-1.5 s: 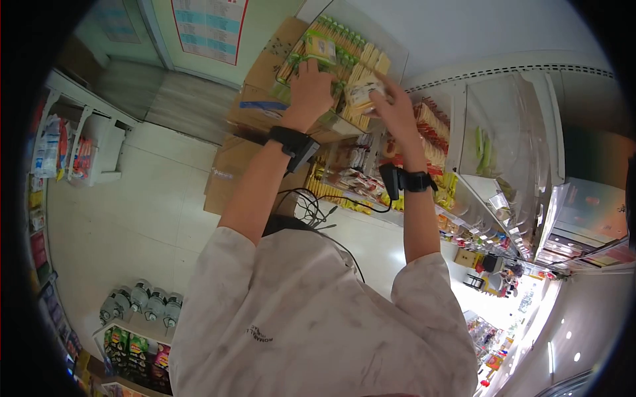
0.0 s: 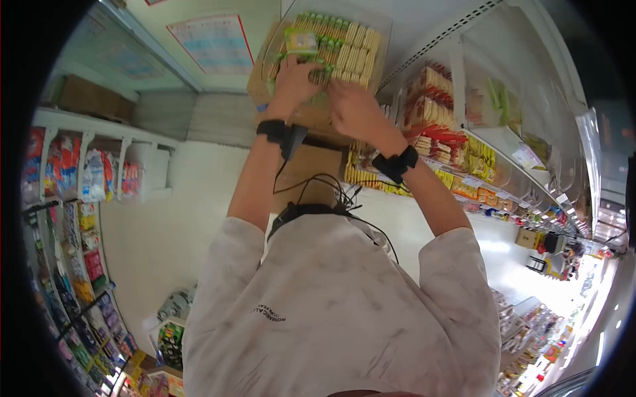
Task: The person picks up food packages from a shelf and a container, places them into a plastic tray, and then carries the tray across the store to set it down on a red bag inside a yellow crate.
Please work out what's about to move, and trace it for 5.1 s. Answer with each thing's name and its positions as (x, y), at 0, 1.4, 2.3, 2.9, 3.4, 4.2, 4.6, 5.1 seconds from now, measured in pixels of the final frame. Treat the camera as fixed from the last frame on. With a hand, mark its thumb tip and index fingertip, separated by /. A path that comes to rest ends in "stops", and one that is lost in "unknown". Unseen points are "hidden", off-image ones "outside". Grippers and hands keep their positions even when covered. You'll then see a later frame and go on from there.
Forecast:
green and yellow snack packet: (301, 42) (301, 42) (301, 42) (301, 42) (298, 55) (338, 103) (396, 159) (404, 162)
green and yellow snack packet: hidden (496, 100) (496, 100) (496, 100) (500, 98) (556, 161) (470, 181) (442, 162)
left hand: (323, 85)/(319, 66) (350, 93)/(337, 75) (344, 90)/(338, 76) (324, 63)/(316, 44) (294, 59)/(288, 54) (333, 118)/(321, 104) (420, 171)/(413, 141) (422, 159)/(428, 145)
right hand: (336, 102)/(334, 91) (364, 99)/(375, 82) (366, 103)/(376, 83) (526, 203)/(528, 190) (516, 121)/(529, 93) (554, 170)/(583, 171) (520, 184)/(510, 176) (487, 183)/(485, 168)

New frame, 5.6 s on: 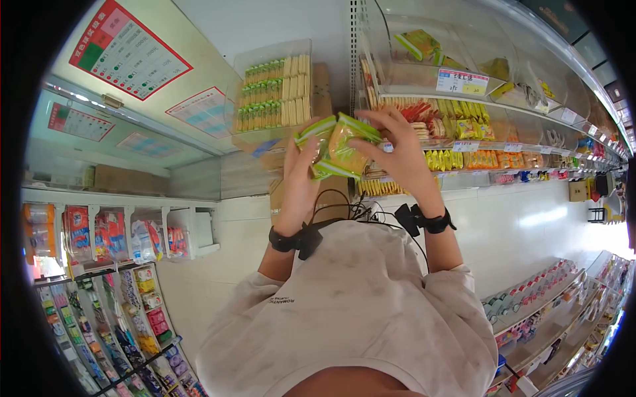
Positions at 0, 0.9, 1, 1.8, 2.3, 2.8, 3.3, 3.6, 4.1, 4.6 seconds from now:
green and yellow snack packet: (350, 146) (360, 129) (359, 125) (304, 147) (307, 150) (294, 154) (288, 154) (302, 145) hidden hidden
green and yellow snack packet: (418, 46) (418, 46) (418, 46) (418, 46) (418, 46) (418, 44) (435, 21) (400, 90) (306, 144) (299, 147)
left hand: (306, 136)/(316, 118) (297, 142)/(302, 130) (293, 136)/(304, 122) (310, 146)/(301, 125) (312, 151)/(303, 129) (299, 154)/(286, 132) (288, 152)/(276, 136) (280, 142)/(286, 129) (296, 141)/(294, 125) (291, 147)/(283, 135)
right hand: (356, 146)/(364, 115) (379, 134)/(387, 101) (376, 137)/(380, 103) (457, 62)/(453, 49) (439, 48)/(418, 13) (434, 54)/(424, 34) (455, 25)/(455, 25) (416, 103)/(418, 80) (328, 145)/(333, 135) (386, 119)/(382, 103)

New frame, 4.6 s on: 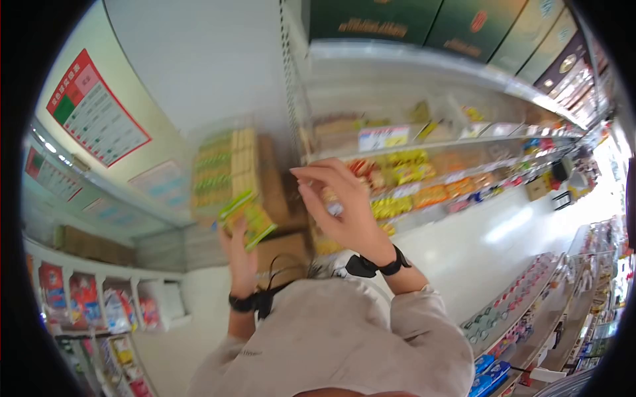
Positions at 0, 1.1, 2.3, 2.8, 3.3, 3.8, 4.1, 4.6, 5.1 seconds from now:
green and yellow snack packet: (248, 219) (242, 224) (248, 227) (235, 222) (195, 188) (204, 183) (203, 184) (202, 188) (201, 191)
green and yellow snack packet: hidden (358, 85) (263, 218) (245, 211) (211, 179) (223, 177) (221, 181) (226, 180) (221, 187)
left hand: (241, 220)/(233, 210) (238, 224)/(225, 214) (243, 217)/(243, 211) (219, 221)/(222, 214) (190, 183)/(190, 178) (199, 178)/(187, 166) (209, 192)/(201, 180) (211, 196)/(201, 186) (216, 200)/(208, 184)
right hand: (307, 190)/(302, 177) (375, 73)/(381, 75) (271, 205)/(270, 203) (237, 209)/(239, 204) (206, 178)/(216, 169) (217, 177)/(231, 169) (216, 183)/(230, 170) (222, 180)/(236, 162) (229, 193)/(225, 173)

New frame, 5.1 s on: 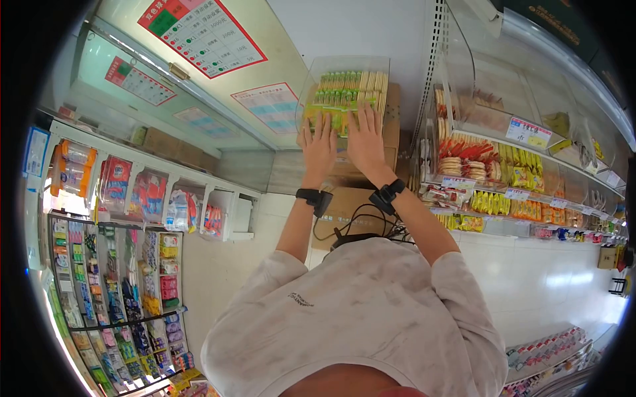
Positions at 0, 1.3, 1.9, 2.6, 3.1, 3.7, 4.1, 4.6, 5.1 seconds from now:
green and yellow snack packet: (345, 121) (361, 120) (362, 91) (364, 77) (338, 110) (339, 119) stops
left hand: (333, 133)/(328, 115) (336, 130)/(327, 115) (343, 137)/(325, 116) (344, 142)/(331, 120) (344, 152)/(331, 132) (341, 151)/(333, 126) (341, 137)/(323, 115) (328, 140)/(316, 124) (326, 150)/(319, 130)
right hand: (351, 130)/(353, 109) (354, 139)/(352, 118) (362, 88)/(365, 76) (361, 79)/(362, 69) (339, 99)/(339, 92) (369, 132)/(364, 123) (364, 139)/(363, 130) (354, 146)/(360, 120) (348, 151)/(352, 130)

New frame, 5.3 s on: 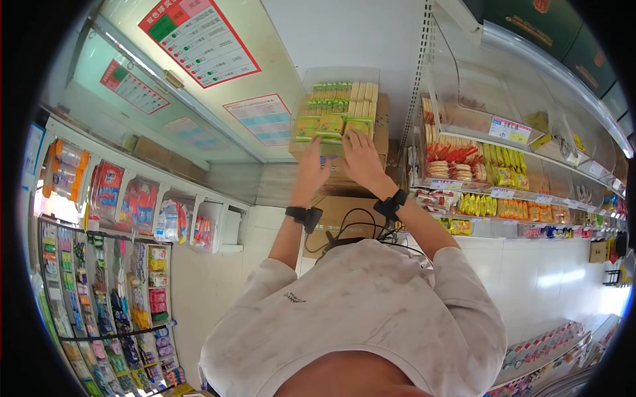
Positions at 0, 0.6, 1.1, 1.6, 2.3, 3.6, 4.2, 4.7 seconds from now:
clear plastic tray of snacks: (337, 111) (339, 108) (339, 118) (327, 144) (329, 146) (329, 157) (326, 171) (369, 247)
left hand: (326, 156)/(319, 137) (307, 129)/(301, 123) (309, 144)/(306, 139) (290, 180)/(292, 176) (289, 178)/(296, 174) (285, 180)/(300, 181) (279, 175)/(295, 172) (331, 253)/(342, 248)
right hand: (345, 155)/(346, 136) (363, 137)/(377, 129) (376, 130)/(370, 130) (362, 167)/(369, 162) (359, 173)/(366, 169) (359, 179)/(362, 170) (357, 180)/(358, 175) (404, 281)/(407, 263)

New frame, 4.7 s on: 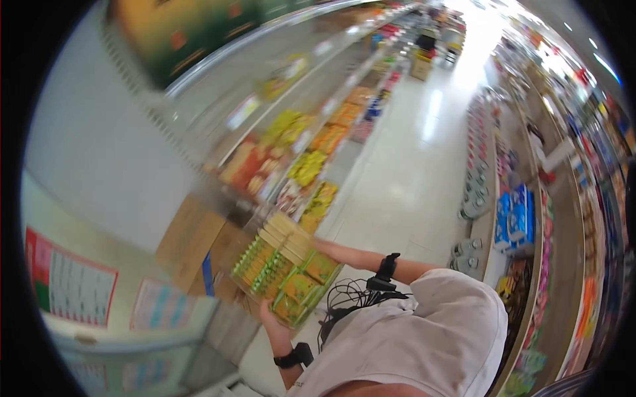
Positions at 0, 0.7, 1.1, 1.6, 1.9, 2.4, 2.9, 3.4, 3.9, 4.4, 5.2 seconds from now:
clear plastic tray of snacks: (286, 268) (460, 168) (477, 118) (479, 85) (481, 76) (468, 56) (462, 47) (458, 37) (450, 28) (439, 28) (428, 35)
left hand: (271, 297)/(274, 289) (435, 165)/(432, 165) (456, 113)/(451, 113) (466, 79)/(462, 81) (471, 70)/(469, 72) (461, 51)/(460, 53) (455, 44)/(454, 45) (452, 35)/(449, 35) (445, 27)/(444, 27) (437, 28)/(433, 28) (428, 36)/(424, 37)
right hand: (314, 243)/(307, 239) (493, 173)/(483, 170) (505, 130)/(504, 128) (495, 88)/(491, 91) (495, 81)/(490, 84) (480, 60)/(477, 62) (472, 49)/(469, 51) (467, 38)/(465, 40) (457, 29)/(457, 31) (445, 30)/(443, 31) (432, 34)/(430, 34)

